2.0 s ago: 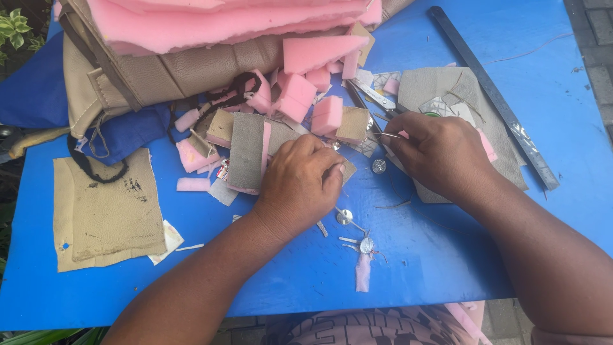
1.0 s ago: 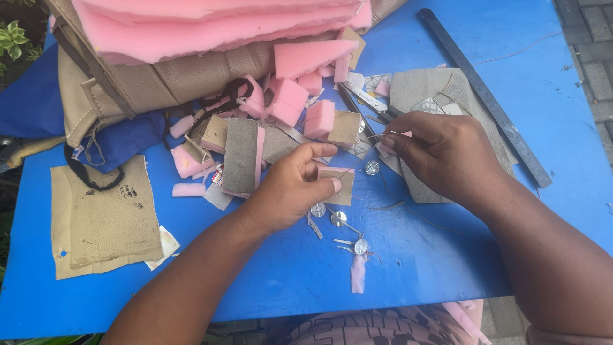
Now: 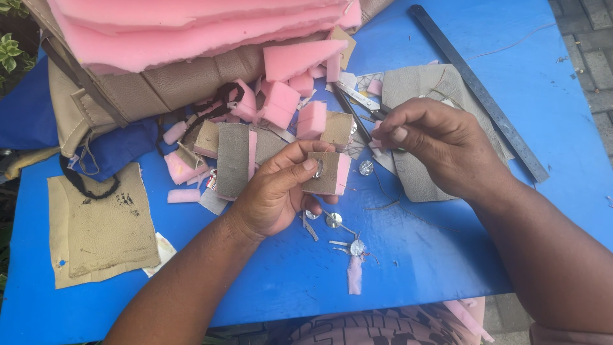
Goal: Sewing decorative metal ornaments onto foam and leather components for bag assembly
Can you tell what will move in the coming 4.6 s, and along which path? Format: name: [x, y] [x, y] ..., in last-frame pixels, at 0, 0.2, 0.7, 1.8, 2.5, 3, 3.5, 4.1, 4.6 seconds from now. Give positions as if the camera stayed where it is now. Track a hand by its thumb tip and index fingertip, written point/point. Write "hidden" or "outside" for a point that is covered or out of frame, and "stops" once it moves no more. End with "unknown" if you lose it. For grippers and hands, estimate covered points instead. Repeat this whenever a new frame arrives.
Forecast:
small pink foam and leather piece with metal ornament: [327, 173] [325, 169] [310, 151] [321, 155] [324, 161] [325, 163] [325, 163] [328, 165] [344, 168]
long sewing needle with thread: [406, 122] [412, 112] [512, 102] [342, 177] [347, 181] [350, 186] [349, 185] [350, 183] hidden
left hand: [316, 163]/[329, 150] [313, 160]/[325, 145] [301, 142]/[306, 129] [321, 175]/[310, 142] [324, 177]/[308, 153] [327, 182]/[307, 149] [330, 180]/[306, 152] [333, 180]/[314, 159] [332, 180]/[338, 178]
right hand: [392, 133]/[385, 132] [398, 121]/[391, 115] [483, 122]/[490, 108] [355, 193]/[352, 179] [355, 195]/[351, 186] [360, 197]/[354, 189] [361, 196]/[357, 188] [358, 194]/[354, 186] [358, 173]/[347, 178]

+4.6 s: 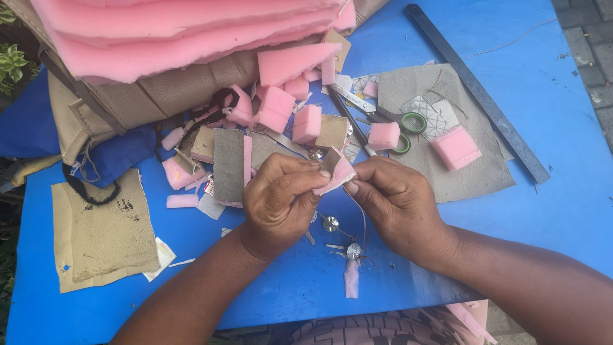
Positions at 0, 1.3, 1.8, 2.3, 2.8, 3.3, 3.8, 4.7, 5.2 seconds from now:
small pink foam and leather piece with metal ornament: [334, 172] [340, 182] [347, 185] [332, 160] [346, 175] [342, 169] [356, 207] [372, 215] [377, 232]
long sewing needle with thread: hidden hidden hidden [315, 148] [322, 156] [345, 141] [354, 172] [369, 161] [386, 134]
left hand: [321, 184]/[327, 181] [318, 193]/[331, 200] [329, 193]/[339, 200] [314, 167]/[320, 168] [327, 181]/[333, 185] [333, 173]/[332, 155] [342, 201]/[351, 196] [366, 212]/[362, 217] [354, 225]/[370, 225]
right hand: [349, 176]/[339, 181] [351, 194]/[350, 196] [348, 191]/[349, 198] [347, 184]/[346, 179] [348, 182]/[363, 175] [348, 161]/[337, 168] [357, 180]/[351, 184] [367, 147]/[373, 159] [387, 116]/[389, 129]

